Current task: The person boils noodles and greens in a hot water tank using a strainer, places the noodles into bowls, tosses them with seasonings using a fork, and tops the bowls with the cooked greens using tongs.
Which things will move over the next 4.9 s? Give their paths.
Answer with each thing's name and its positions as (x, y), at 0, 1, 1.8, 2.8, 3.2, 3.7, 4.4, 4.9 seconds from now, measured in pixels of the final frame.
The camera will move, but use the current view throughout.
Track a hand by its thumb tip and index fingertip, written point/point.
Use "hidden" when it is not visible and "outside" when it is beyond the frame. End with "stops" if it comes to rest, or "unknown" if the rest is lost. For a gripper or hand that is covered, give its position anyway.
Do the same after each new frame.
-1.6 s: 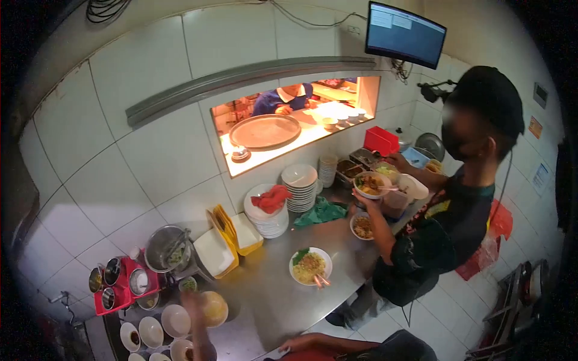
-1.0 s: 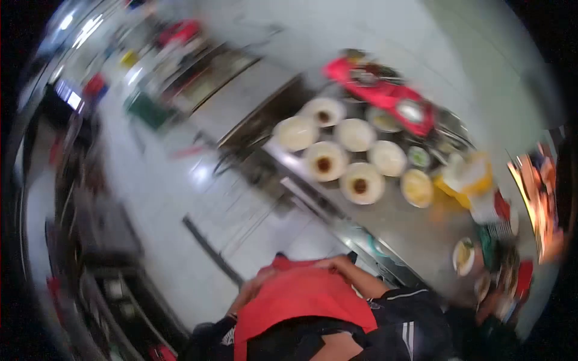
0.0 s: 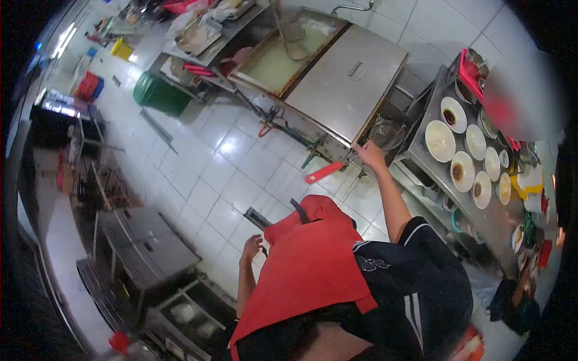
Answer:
wooden-handled strainer with noodles: (296, 51) (294, 47) (282, 52) (274, 61) (271, 62) stops
long black-handled fork: hidden hidden (296, 57) (280, 66) (279, 64) (270, 63) stops
left hand: (260, 236)/(262, 234) (283, 18)/(285, 13) (257, 67)/(264, 64) (240, 73)/(247, 67) (238, 70)/(246, 66) (237, 72)/(244, 68) (239, 67)/(245, 63) (240, 69)/(248, 64)
right hand: (355, 146)/(367, 149) (362, 152)/(370, 153) (307, 66)/(312, 68) (283, 73)/(286, 76) (279, 74)/(282, 78) (275, 72)/(278, 75) (270, 70)/(272, 74) (269, 69)/(273, 72)

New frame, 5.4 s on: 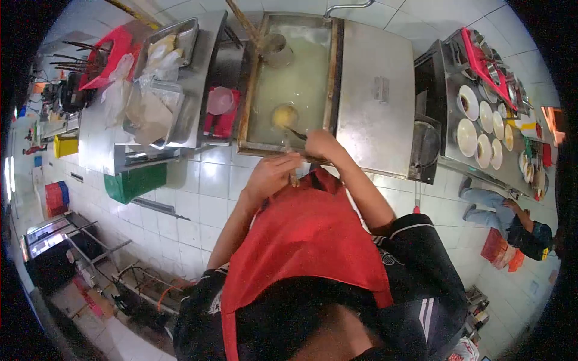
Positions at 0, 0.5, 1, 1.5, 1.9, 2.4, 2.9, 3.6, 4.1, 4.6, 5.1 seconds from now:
long black-handled fork: (297, 134) (308, 126) (371, 25) outside outside outside outside (383, 112) (365, 96) (339, 114) (320, 131)
empty wooden-handled strainer: (275, 50) (275, 50) (275, 50) (275, 50) (275, 50) (275, 50) (275, 50) (269, 44) (92, 66) (92, 61) hidden
left hand: (287, 172)/(298, 165) (283, 171)/(294, 162) (281, 135)/(285, 132) (281, 126)/(287, 121) (280, 125)/(287, 118) (284, 126)/(290, 120) (291, 128)/(287, 114) (235, 13)/(233, 11) (70, 74)/(69, 73) (74, 66)/(72, 70) (209, 5)/outside
right hand: (312, 144)/(314, 145) (322, 144)/(324, 146) (383, 51)/(391, 58) outside outside outside outside (368, 121)/(365, 119) (338, 122)/(341, 122) (310, 146)/(315, 142) (300, 160)/(303, 159)

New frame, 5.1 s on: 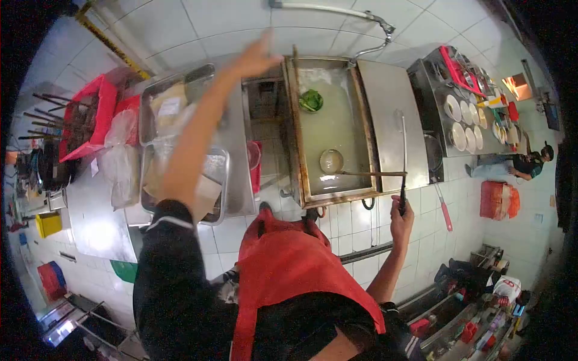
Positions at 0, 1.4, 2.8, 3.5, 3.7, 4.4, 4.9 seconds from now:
wooden-handled strainer with noodles: (331, 162) (331, 162) (331, 162) (331, 162) (331, 162) (336, 169) (343, 167)
long black-handled fork: (404, 176) (420, 219) (341, 135) (342, 147) (348, 147) (378, 182) (364, 181)
wooden-handled strainer with greens: (311, 101) (322, 95) (333, 127) (333, 135) (333, 135) (326, 134) (326, 134)
left hand: (271, 50)/(267, 34) (336, 38)/(333, 36) (330, 112)/(327, 110) (346, 139)/(341, 130) (346, 139)/(339, 131) (382, 214)/(386, 207) (367, 229)/(377, 227)
right hand: (396, 201)/(393, 200) (411, 236)/(409, 236) (347, 140)/(347, 140) (349, 154)/(350, 152) (357, 153)/(357, 153) (394, 190)/(391, 187) (371, 191)/(370, 188)

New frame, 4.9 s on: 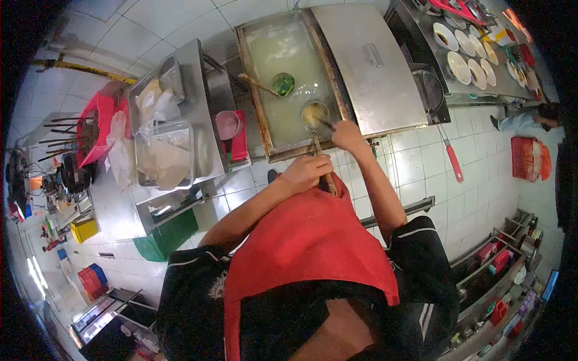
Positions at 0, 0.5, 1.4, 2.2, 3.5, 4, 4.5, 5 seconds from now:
long black-handled fork: (326, 124) (337, 122) (325, 137) (432, 124) hidden hidden hidden hidden
left hand: (320, 174)/(331, 170) (322, 171)/(334, 166) (312, 165)/(325, 159) (360, 198)/(364, 192) (507, 194)/(506, 187) (513, 168)/(511, 164) (521, 120)/(520, 113) (513, 103)/(511, 89)
right hand: (336, 134)/(337, 132) (341, 134)/(342, 136) (339, 145)/(341, 143) (431, 131)/(433, 120) (447, 224)/(446, 226) (478, 201)/(476, 201) (514, 159)/(512, 160) (511, 154)/(510, 152)

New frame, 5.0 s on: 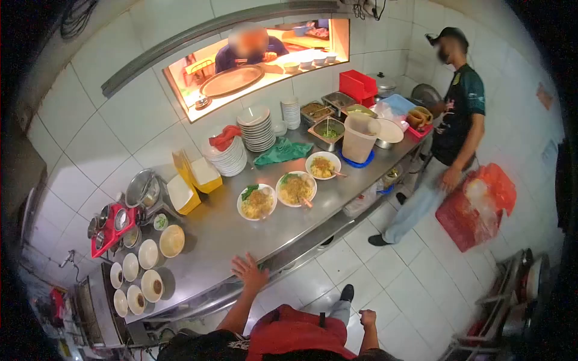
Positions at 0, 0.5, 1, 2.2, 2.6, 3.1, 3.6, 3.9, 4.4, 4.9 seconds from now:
left hand: (268, 271)/(245, 254) (272, 257)/(249, 252) (266, 257)/(249, 247) (279, 261)/(265, 252) outside/(348, 359) outside outside outside outside outside
right hand: (358, 316)/(359, 312) (380, 316)/(380, 319) (376, 285)/(377, 283) (388, 294)/(388, 296) (321, 331)/(323, 329) (224, 345)/(226, 341) (197, 340)/(201, 338) (171, 357)/(174, 354) outside outside

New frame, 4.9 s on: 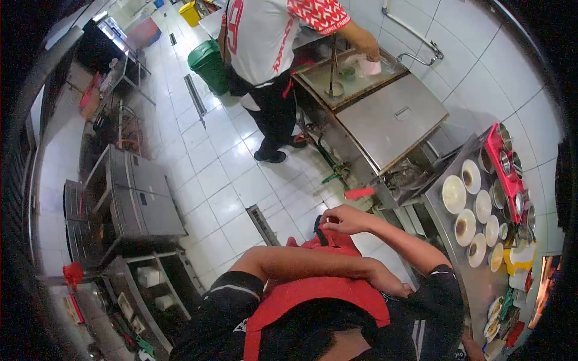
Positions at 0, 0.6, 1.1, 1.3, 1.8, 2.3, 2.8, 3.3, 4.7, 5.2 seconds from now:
left hand: (405, 304)/(414, 308) (343, 276)/(346, 288) (322, 264)/(317, 271) (307, 213)/(313, 229) (170, 155)/(190, 166) (257, 121)/(262, 125) (340, 79)/(340, 73) (319, 81)/(324, 82) (306, 73)/(311, 70) (294, 86)/(302, 83)
right hand: (326, 228)/(325, 223) (286, 178)/(287, 175) (267, 173)/(269, 171) (270, 179)/(271, 175) (270, 174)/(272, 173) (326, 157)/(329, 158) (380, 183)/(393, 176) (407, 187)/(413, 189) (396, 173)/(405, 176) (317, 88)/(314, 92)

